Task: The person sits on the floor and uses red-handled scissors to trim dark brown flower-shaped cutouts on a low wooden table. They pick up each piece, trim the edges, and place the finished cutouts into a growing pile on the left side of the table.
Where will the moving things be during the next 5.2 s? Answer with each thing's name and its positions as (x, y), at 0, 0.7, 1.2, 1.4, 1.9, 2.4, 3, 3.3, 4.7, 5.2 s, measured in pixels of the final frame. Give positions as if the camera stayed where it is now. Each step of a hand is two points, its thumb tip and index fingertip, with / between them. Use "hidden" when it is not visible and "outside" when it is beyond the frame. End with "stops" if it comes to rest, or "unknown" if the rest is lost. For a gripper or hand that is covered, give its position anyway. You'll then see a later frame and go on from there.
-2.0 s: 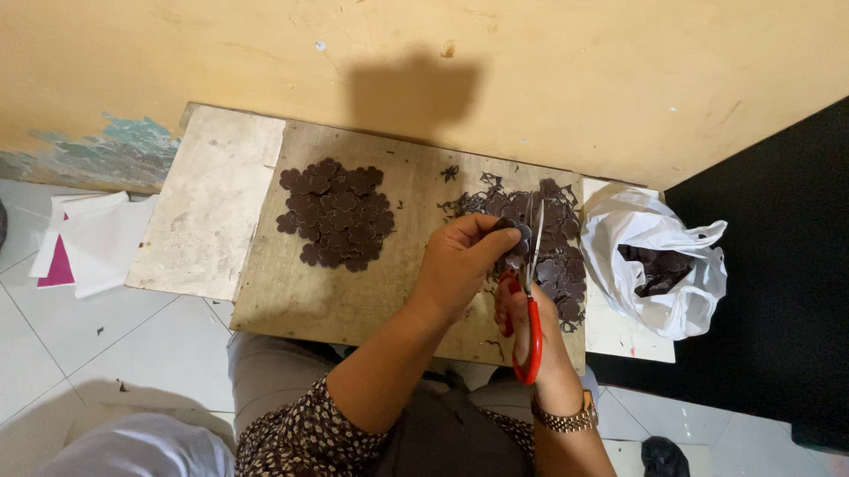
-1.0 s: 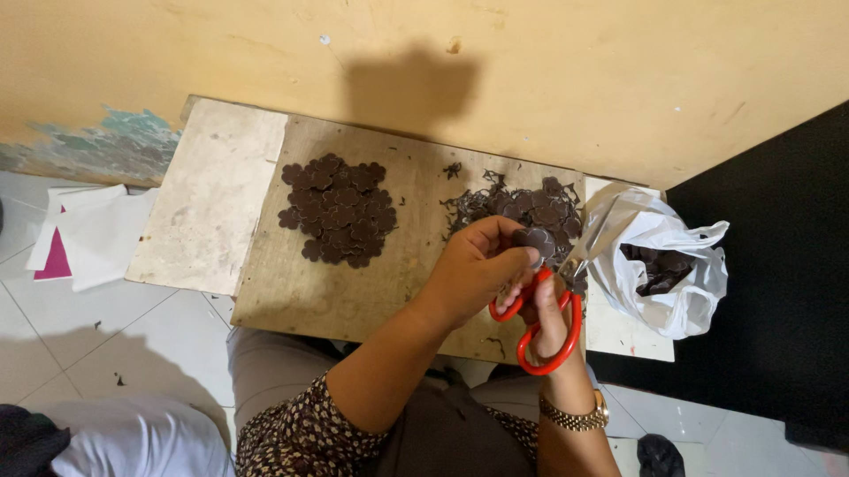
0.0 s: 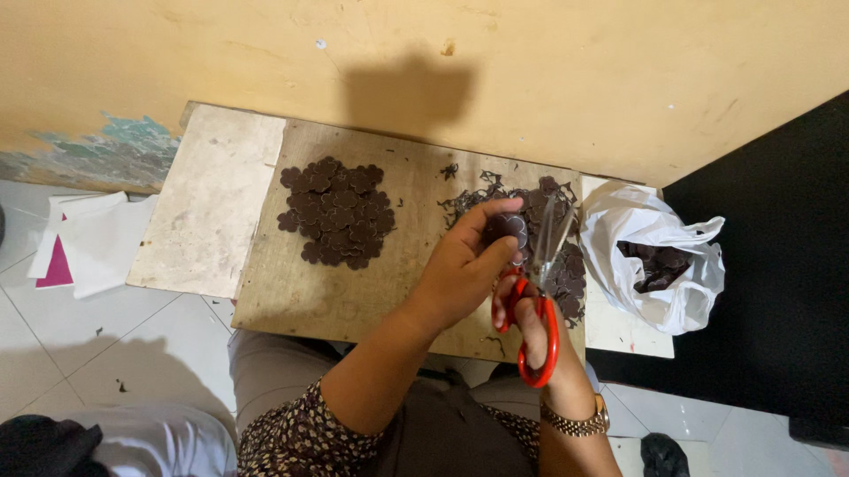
red-handled scissors: (535, 285) (526, 296) (524, 296) (524, 295) (522, 295) (521, 296) (523, 297) (522, 298) (512, 298) (486, 299)
dark brown flower cutout: (509, 232) (511, 231) (516, 235) (516, 234) (514, 235) (511, 235) (518, 238) (515, 238) (505, 240) (484, 236)
left hand: (512, 246)/(518, 206) (507, 240)/(506, 197) (511, 245)/(501, 201) (512, 242)/(500, 202) (511, 242)/(500, 207) (508, 242)/(495, 207) (513, 249)/(494, 204) (512, 249)/(494, 205) (501, 248)/(487, 207) (480, 245)/(465, 206)
right hand: (523, 297)/(499, 306) (520, 312)/(496, 307) (515, 314)/(491, 309) (512, 313)/(491, 310) (510, 313)/(496, 313) (519, 308)/(498, 314) (527, 321)/(487, 303) (524, 319)/(494, 309) (495, 309)/(493, 313) (467, 312)/(472, 306)

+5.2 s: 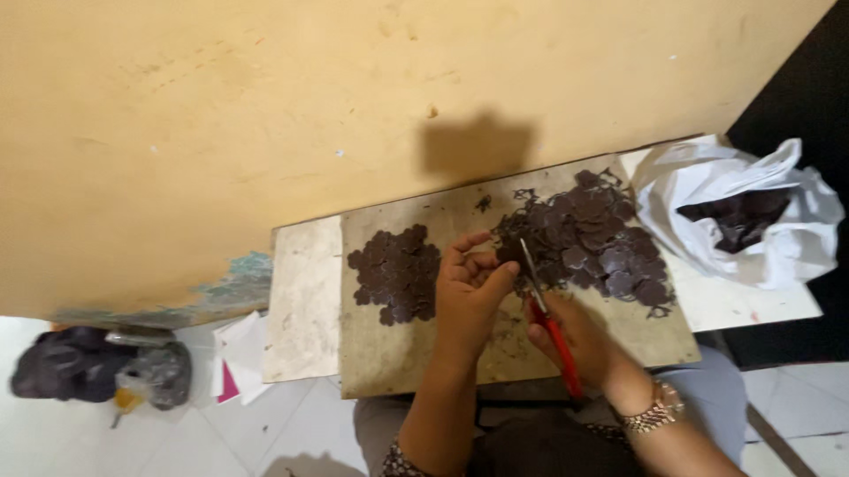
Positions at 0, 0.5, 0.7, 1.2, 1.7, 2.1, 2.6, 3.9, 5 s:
red-handled scissors: (545, 313) (572, 304) (588, 297) (590, 287) (579, 292) (582, 288) (583, 289) (574, 291) (569, 294)
dark brown flower cutout: (513, 256) (549, 248) (562, 229) (559, 222) (551, 230) (547, 225) (551, 230) (550, 234) (549, 245)
left hand: (511, 265)/(488, 235) (546, 260)/(524, 221) (560, 245)/(533, 204) (557, 239)/(528, 196) (548, 244)/(519, 200) (546, 240)/(519, 201) (550, 243)/(522, 207) (550, 248)/(535, 226) (543, 247)/(534, 242)
right hand: (527, 330)/(537, 323) (561, 324)/(540, 306) (591, 314)/(550, 305) (593, 309)/(562, 303) (584, 323)/(548, 307) (584, 309)/(566, 301) (576, 318)/(556, 291) (578, 320)/(545, 302) (574, 328)/(533, 303)

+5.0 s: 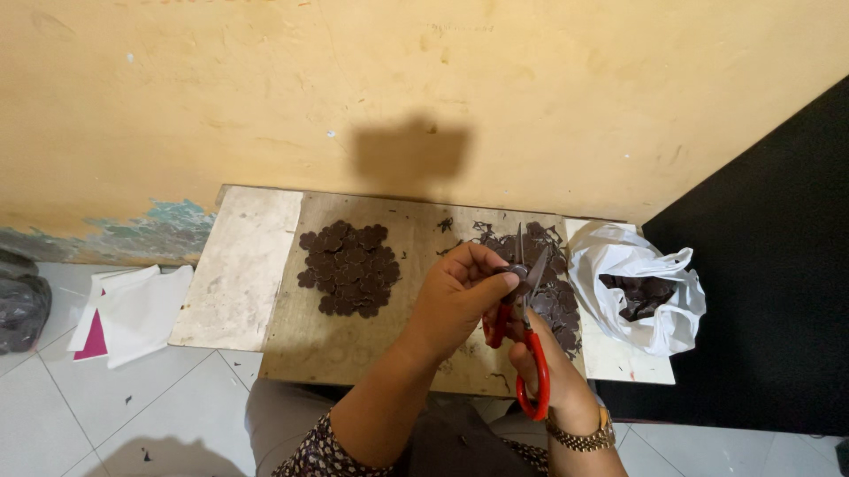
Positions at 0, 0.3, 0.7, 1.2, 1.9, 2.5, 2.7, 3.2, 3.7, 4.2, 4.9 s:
dark brown flower cutout: (513, 276) (514, 275) (508, 275) (507, 271) (507, 273) (504, 267) (505, 267) (498, 268) (489, 267) (482, 262) (493, 253)
left hand: (508, 277)/(501, 270) (509, 276)/(504, 269) (506, 277)/(498, 270) (499, 274)/(493, 266) (503, 273)/(494, 271) (500, 266)/(489, 264) (501, 266)/(489, 265) (496, 269)/(486, 265) (489, 266)/(482, 258) (486, 262)/(478, 242) (497, 258)/(497, 266)
right hand: (523, 349)/(484, 322) (523, 352)/(485, 315) (508, 340)/(493, 325) (510, 324)/(497, 325) (513, 335)/(490, 318) (512, 338)/(485, 321) (519, 326)/(488, 323) (509, 324)/(491, 328) (503, 317)/(495, 330) (500, 316)/(495, 334) (507, 313)/(499, 326)

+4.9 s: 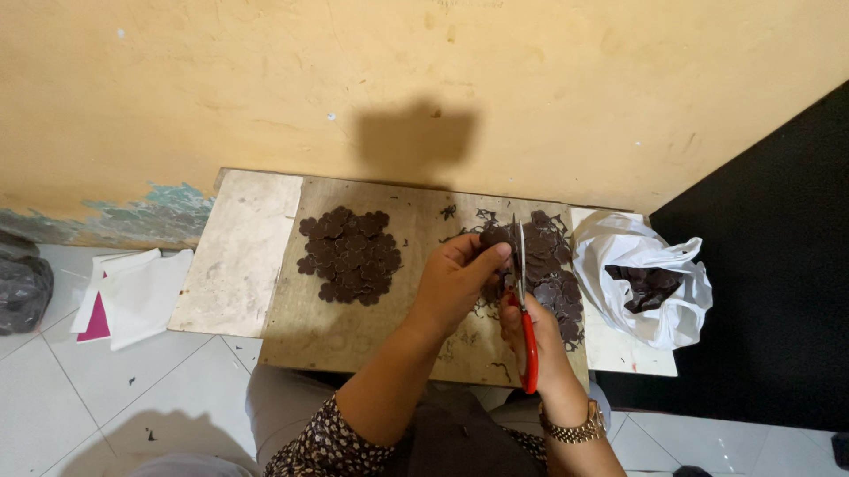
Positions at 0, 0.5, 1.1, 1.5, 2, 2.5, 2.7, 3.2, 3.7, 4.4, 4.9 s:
dark brown flower cutout: (497, 242) (509, 252) (505, 253) (501, 249) (506, 257) (502, 255) (509, 253) (505, 253) (505, 251) (496, 248) (497, 249)
left hand: (501, 249)/(501, 256) (511, 258)/(511, 267) (507, 260)/(506, 266) (503, 256)/(503, 262) (506, 265)/(507, 271) (503, 262)/(500, 271) (506, 262)/(509, 274) (504, 265)/(500, 278) (507, 260)/(504, 272) (495, 258)/(493, 272) (498, 260)/(498, 274)

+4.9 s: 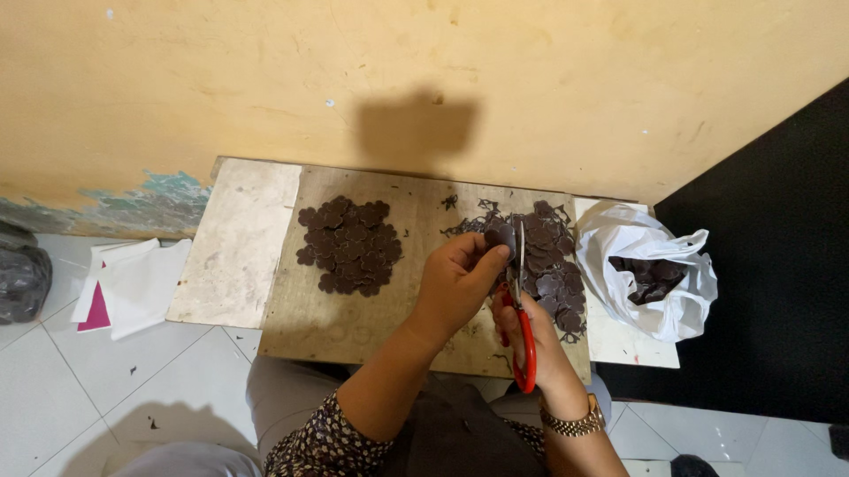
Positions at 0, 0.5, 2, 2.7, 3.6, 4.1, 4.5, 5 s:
dark brown flower cutout: (500, 240) (497, 239) (510, 247) (508, 245) (519, 261) (517, 261) stops
left hand: (501, 251)/(500, 265) (500, 250)/(500, 260) (510, 257)/(501, 268) (509, 255)/(501, 263) (516, 270)/(510, 266) (516, 269)/(513, 265) (520, 276)/(517, 269) (514, 267)/(511, 264)
right hand: (503, 305)/(495, 316) (499, 303)/(490, 310) (516, 322)/(484, 311) (521, 318)/(503, 324) (523, 333)/(491, 325) (531, 334)/(491, 315) (527, 328)/(490, 321) (524, 321)/(491, 319)

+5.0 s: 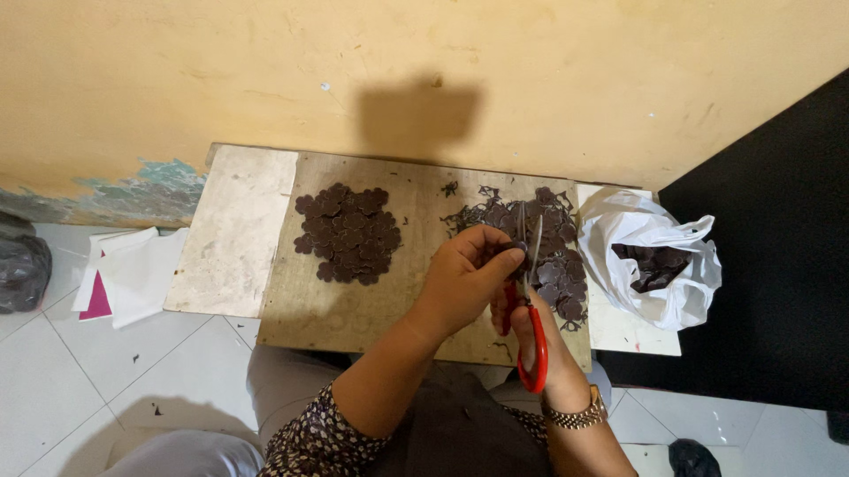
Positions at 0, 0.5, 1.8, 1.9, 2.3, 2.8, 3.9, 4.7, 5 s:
dark brown flower cutout: (513, 254) (505, 250) (497, 244) (497, 244) (495, 243) (492, 243) (494, 247) (484, 244) (484, 243)
left hand: (515, 255)/(512, 253) (509, 252)/(509, 247) (502, 245)/(502, 246) (502, 244)/(503, 247) (499, 246)/(500, 247) (495, 244)/(497, 244) (498, 249)/(499, 247) (493, 247)/(493, 247) (494, 246)/(492, 246)
right hand: (524, 310)/(491, 308) (520, 309)/(494, 311) (510, 298)/(497, 313) (511, 296)/(498, 313) (506, 296)/(494, 312) (508, 296)/(493, 310) (509, 304)/(496, 316) (502, 302)/(497, 319) (500, 300)/(496, 320)

